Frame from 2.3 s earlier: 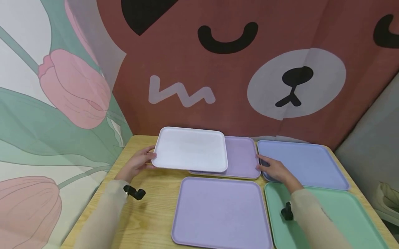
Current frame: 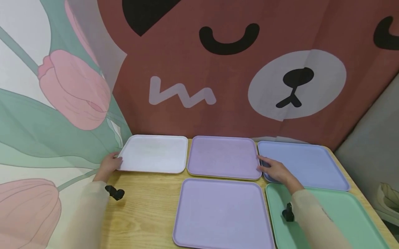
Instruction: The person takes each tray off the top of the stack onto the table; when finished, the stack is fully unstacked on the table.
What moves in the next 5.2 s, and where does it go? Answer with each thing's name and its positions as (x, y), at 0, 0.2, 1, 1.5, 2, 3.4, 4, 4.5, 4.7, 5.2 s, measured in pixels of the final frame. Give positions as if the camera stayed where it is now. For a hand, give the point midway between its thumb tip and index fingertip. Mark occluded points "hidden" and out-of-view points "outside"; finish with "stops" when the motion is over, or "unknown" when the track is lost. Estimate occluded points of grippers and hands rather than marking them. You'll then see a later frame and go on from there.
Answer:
purple tray: (224, 157) (224, 157) (224, 157) (224, 157) (224, 157) (224, 156) (221, 153) (212, 154) (207, 156) (192, 162)
left hand: (120, 156) (122, 157) (158, 150) (180, 150) (190, 153) (191, 156) (189, 149) (180, 150) (174, 152) (159, 157)

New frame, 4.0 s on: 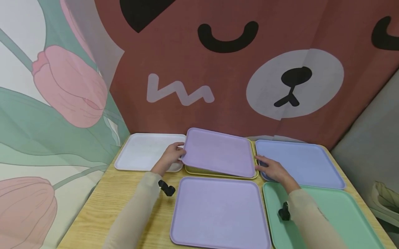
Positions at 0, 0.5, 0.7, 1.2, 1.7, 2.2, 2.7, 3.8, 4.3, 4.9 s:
purple tray: (219, 152) (209, 153) (205, 154) (190, 161) (175, 165) (161, 171) (150, 179) hidden (130, 199) (132, 201)
left hand: (187, 148) (178, 149) (172, 150) (157, 155) (140, 162) (125, 170) (113, 177) unknown

